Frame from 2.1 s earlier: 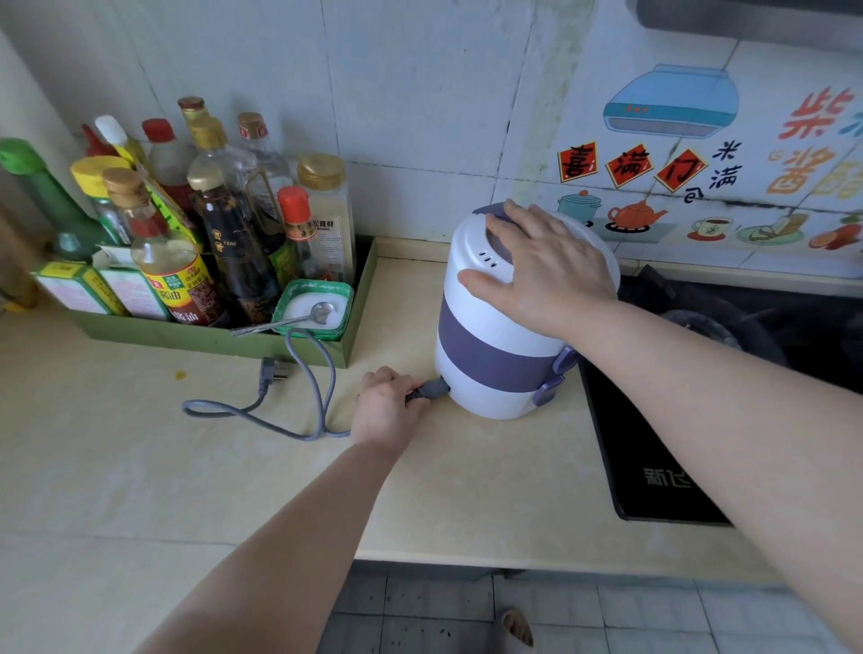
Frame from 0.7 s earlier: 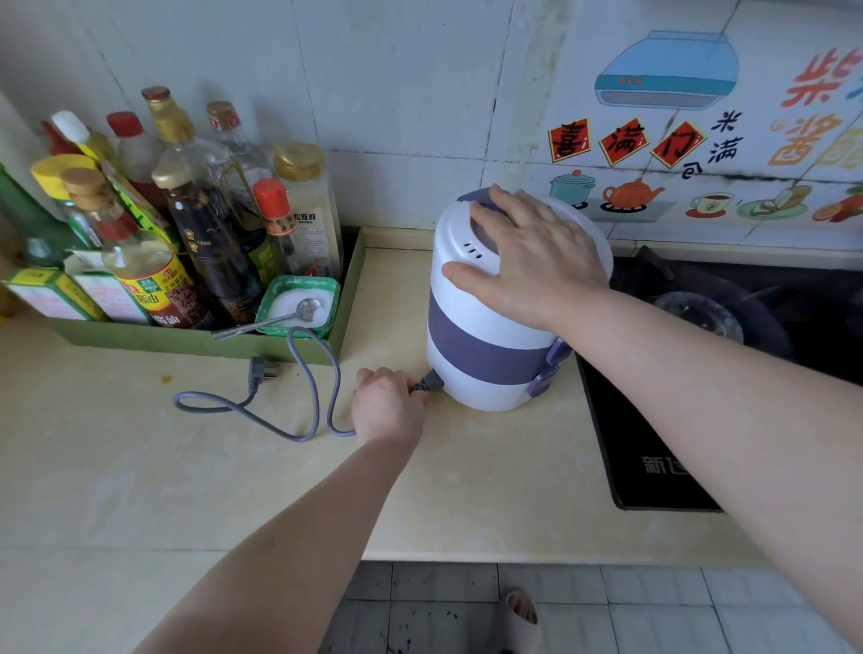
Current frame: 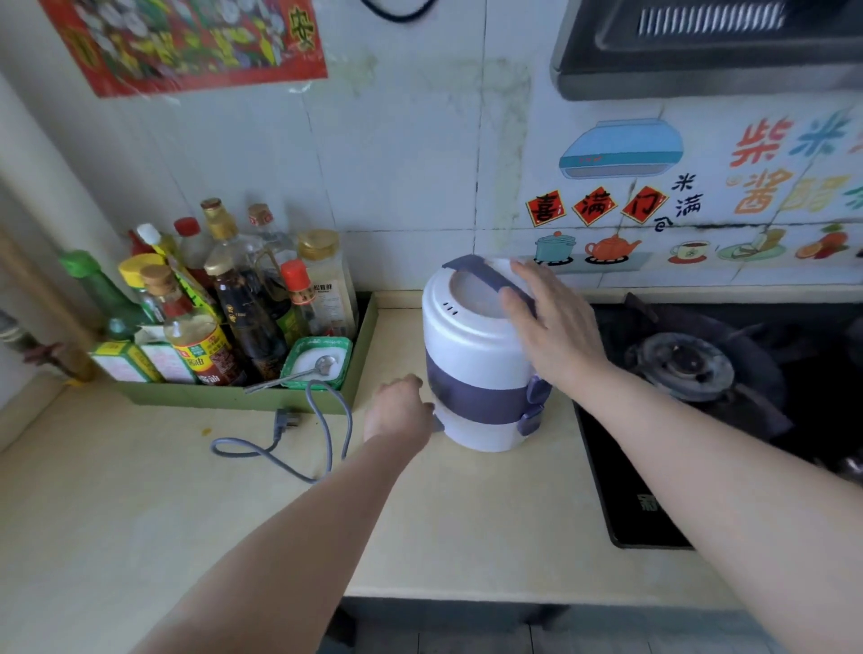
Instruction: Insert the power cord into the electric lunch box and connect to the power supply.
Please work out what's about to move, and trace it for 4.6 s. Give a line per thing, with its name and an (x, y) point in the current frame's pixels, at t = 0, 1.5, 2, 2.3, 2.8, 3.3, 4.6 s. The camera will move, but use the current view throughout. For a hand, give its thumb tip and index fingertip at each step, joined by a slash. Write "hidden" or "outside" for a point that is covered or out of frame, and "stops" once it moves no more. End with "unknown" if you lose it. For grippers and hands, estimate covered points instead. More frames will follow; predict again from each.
white and purple electric lunch box: (484, 357) (494, 380) (503, 380) (506, 379) (497, 355) (499, 362) (503, 344)
gray power cord: (297, 452) (297, 452) (297, 452) (297, 452) (297, 452) (297, 452) (344, 354)
left hand: (426, 398)/(417, 378) (435, 304)/(458, 316) (437, 354)/(465, 381) (435, 356)/(466, 402) (441, 302)/(452, 322) (446, 306)/(454, 325) (296, 422)/(294, 412)
right hand: (503, 285)/(511, 257) (583, 349)/(560, 364) (571, 323)/(549, 339) (561, 320)/(529, 340) (580, 320)/(549, 335) (579, 347)/(558, 354) (379, 437)/(366, 431)

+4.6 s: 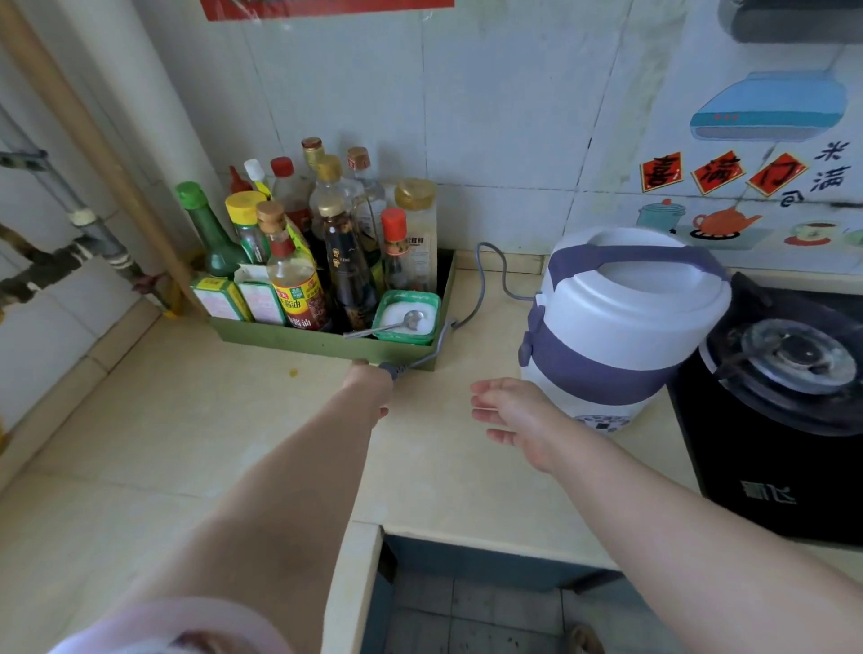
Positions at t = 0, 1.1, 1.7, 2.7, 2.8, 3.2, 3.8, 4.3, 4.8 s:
gray power cord: (472, 307) (508, 338) (501, 334) (632, 63) (622, 54) outside outside outside outside
left hand: (387, 373)/(381, 363) (446, 368)/(438, 378) (448, 293)/(434, 287) outside outside outside outside outside outside
right hand: (482, 396)/(470, 388) (525, 417)/(511, 411) (492, 385)/(479, 377) outside outside outside outside outside outside

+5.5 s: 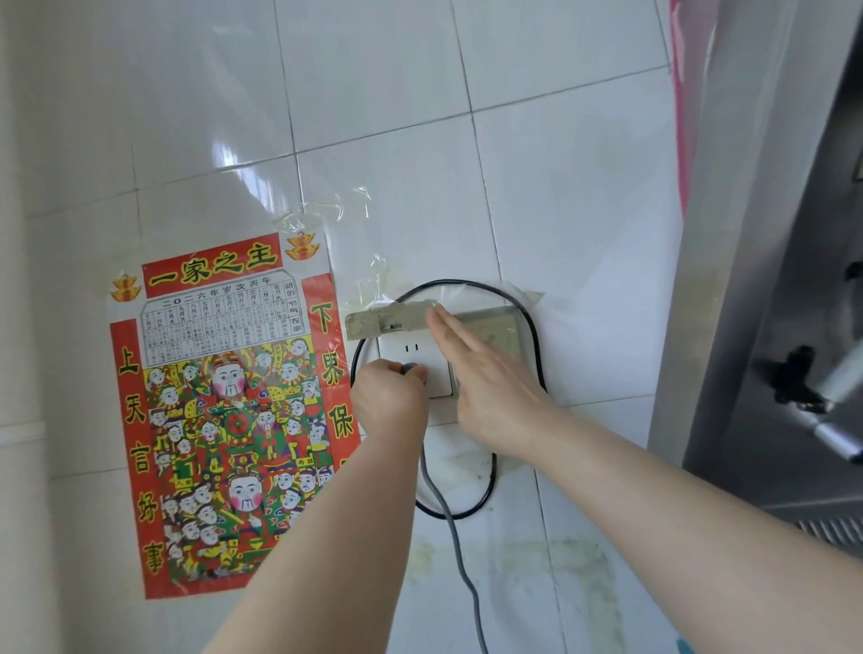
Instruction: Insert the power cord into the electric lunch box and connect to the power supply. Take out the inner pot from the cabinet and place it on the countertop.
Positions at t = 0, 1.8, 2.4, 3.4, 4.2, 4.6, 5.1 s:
gray power cord: (453, 539) (485, 612) (485, 612) (485, 612) hidden hidden hidden
translucent socket cover: (391, 320) (406, 415) (406, 415) hidden hidden hidden hidden
left hand: (417, 362)/(415, 372) (416, 634)/outside outside unknown
right hand: (472, 381)/(426, 302) outside outside unknown

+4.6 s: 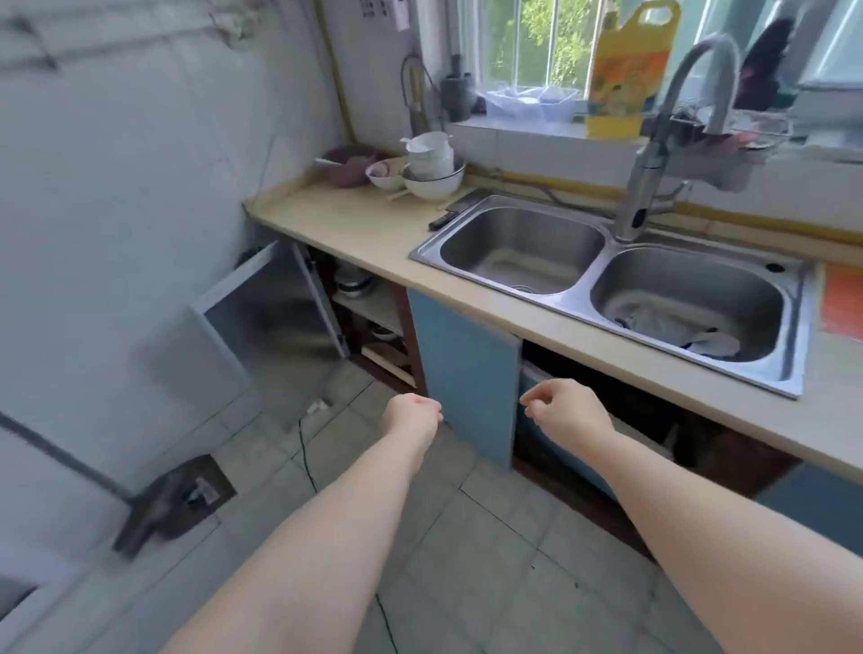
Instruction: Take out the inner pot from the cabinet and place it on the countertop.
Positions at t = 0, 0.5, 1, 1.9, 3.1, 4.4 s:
stack of lidded inner pots: (353, 281) (353, 281) (353, 281) (353, 281) (338, 302) (346, 213)
clear plastic measuring cup: hidden hidden hidden (324, 259) (334, 281) (345, 182)
left hand: (430, 407)/(440, 409) (281, 388)/(291, 379) (261, 323)/(263, 318) (310, 289)/(315, 288) (323, 297)/(324, 304) (328, 203)/(332, 215)
right hand: (537, 400)/(516, 401) (369, 343)/(367, 356) (323, 302)/(318, 310) (350, 288)/(353, 296) (343, 294)/(352, 298) (356, 197)/(368, 208)

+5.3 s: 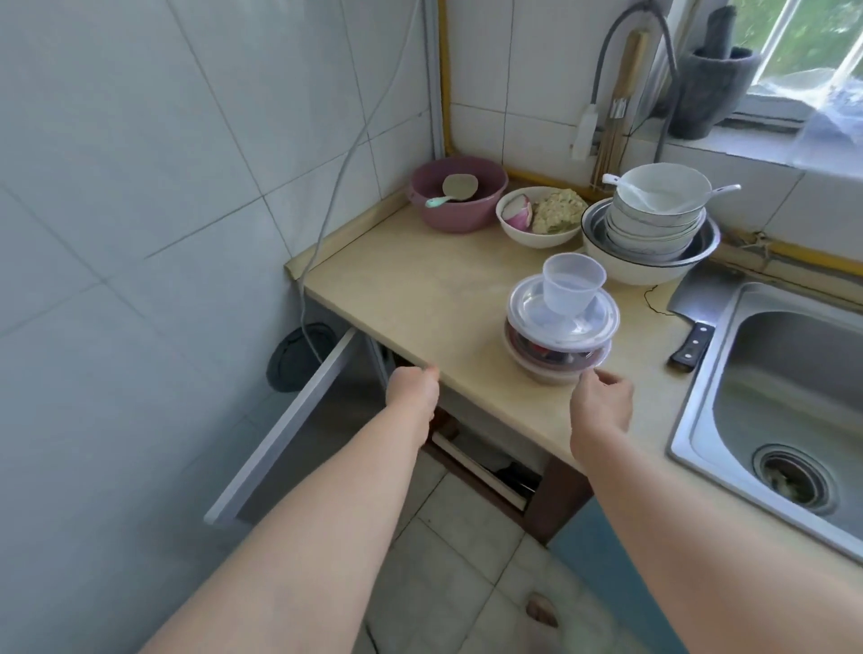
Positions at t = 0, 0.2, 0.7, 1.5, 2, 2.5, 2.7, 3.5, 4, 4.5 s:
stack of lidded inner pots: (560, 333) (560, 333) (560, 333) (560, 333) (560, 333) (560, 333) (560, 333) (560, 333) (553, 336) (752, 384)
clear plastic measuring cup: (572, 283) (572, 283) (572, 283) (572, 283) (572, 283) (572, 283) (572, 283) (572, 283) (570, 281) (817, 327)
blue cabinet door with metal frame: (317, 438) (317, 438) (321, 463) (417, 450) (455, 437) (485, 457) (485, 457) (485, 457) (485, 457) hidden
left hand: (430, 369)/(434, 378) (331, 425)/(337, 427) (219, 507)/(224, 503) (430, 501)/(428, 511) (510, 482)/(508, 461) (466, 445)/(461, 442) (467, 382)/(461, 389) (558, 249)/(517, 288) (574, 252)/(557, 297) (824, 291)/(773, 344)
right hand: (590, 373)/(592, 372) (491, 417)/(482, 404) (376, 482)/(365, 475) (525, 460)/(512, 451) (620, 464)/(600, 438) (619, 441)/(596, 412) (643, 404)/(625, 377) (619, 260)/(623, 297) (595, 268)/(606, 302) outside/(836, 361)

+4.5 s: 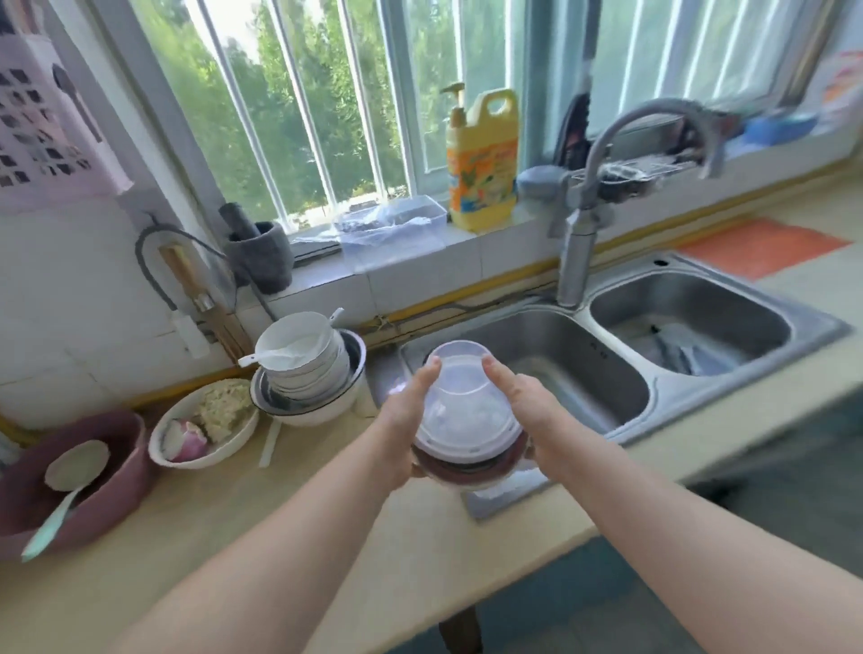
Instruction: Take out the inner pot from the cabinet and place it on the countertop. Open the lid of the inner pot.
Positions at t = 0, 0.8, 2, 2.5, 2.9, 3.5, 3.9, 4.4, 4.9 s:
stack of lidded inner pots: (468, 434) outside outside outside outside outside outside outside outside
clear plastic measuring cup: (460, 378) outside outside outside outside outside outside outside hidden
left hand: (443, 361)/(452, 401) outside outside outside outside outside outside outside outside
right hand: (477, 350)/(483, 380) outside outside outside outside outside outside outside outside

